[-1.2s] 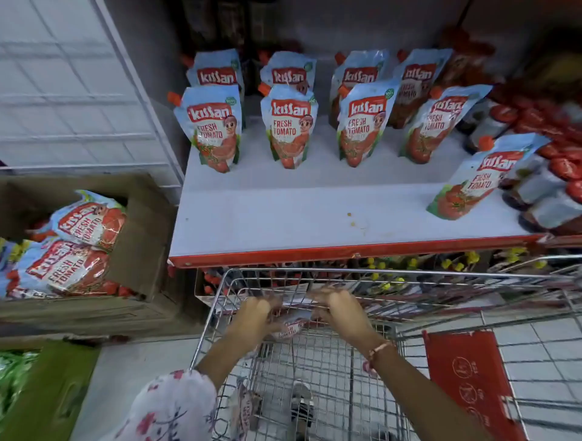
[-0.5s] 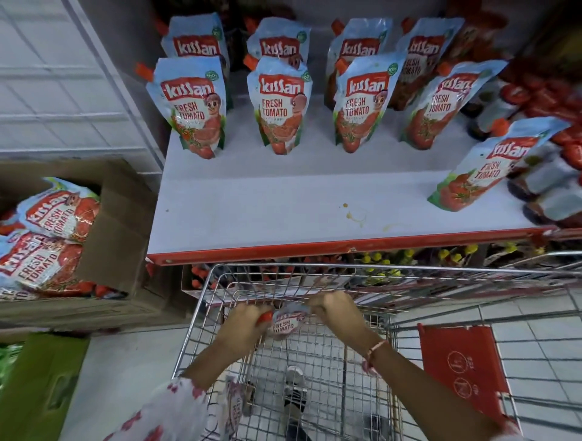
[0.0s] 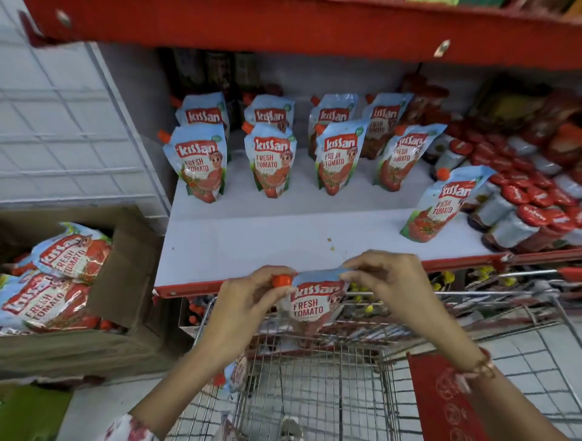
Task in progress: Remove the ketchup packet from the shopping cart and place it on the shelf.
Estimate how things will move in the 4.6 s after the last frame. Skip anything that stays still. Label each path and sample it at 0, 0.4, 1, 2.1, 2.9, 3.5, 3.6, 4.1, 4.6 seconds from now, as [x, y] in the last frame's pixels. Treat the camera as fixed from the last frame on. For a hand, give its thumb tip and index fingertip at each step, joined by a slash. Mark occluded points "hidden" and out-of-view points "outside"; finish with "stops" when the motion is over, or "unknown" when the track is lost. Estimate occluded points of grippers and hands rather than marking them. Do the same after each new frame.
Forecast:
Kissan ketchup pouch with red cap: [314, 305] [362, 229] [373, 213] [369, 215] stops
Kissan ketchup pouch with red cap: [235, 374] [235, 374] hidden [235, 364] [246, 361] [253, 266] [260, 246] [277, 225] [277, 225]
left hand: [292, 290]/[297, 272] [340, 202]/[345, 186] [361, 192]/[360, 182] [227, 373]/[220, 365] [231, 367]/[231, 353] [232, 238]/[233, 214] [240, 216]/[239, 194] [260, 201]/[259, 189] [248, 229]/[238, 208]
right hand: [343, 275]/[342, 269] [400, 193]/[397, 186] [399, 185]/[400, 181] [261, 344]/[238, 332] [271, 346]/[255, 333] [298, 223]/[291, 217] [302, 205]/[297, 198] [305, 191]/[303, 185] [313, 214]/[317, 197]

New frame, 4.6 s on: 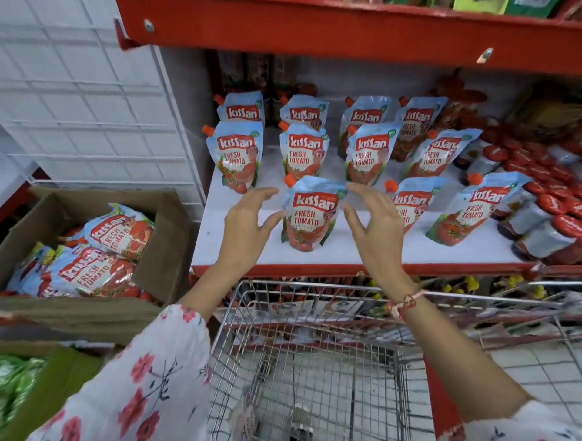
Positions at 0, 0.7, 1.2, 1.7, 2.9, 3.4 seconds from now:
Kissan ketchup pouch with red cap: [244, 420] [248, 425] [256, 418] [265, 345] [230, 210] [218, 207]
left hand: [283, 213]/[275, 193] [258, 430]/[230, 428] [247, 432]/[237, 425] [248, 329]/[245, 334] [223, 176]/[215, 176] [227, 88]/[219, 93]
right hand: [347, 203]/[352, 187] [255, 392]/[252, 389] [264, 392]/[260, 384] [289, 316]/[280, 311] [258, 179]/[256, 174] [293, 52]/[293, 43]

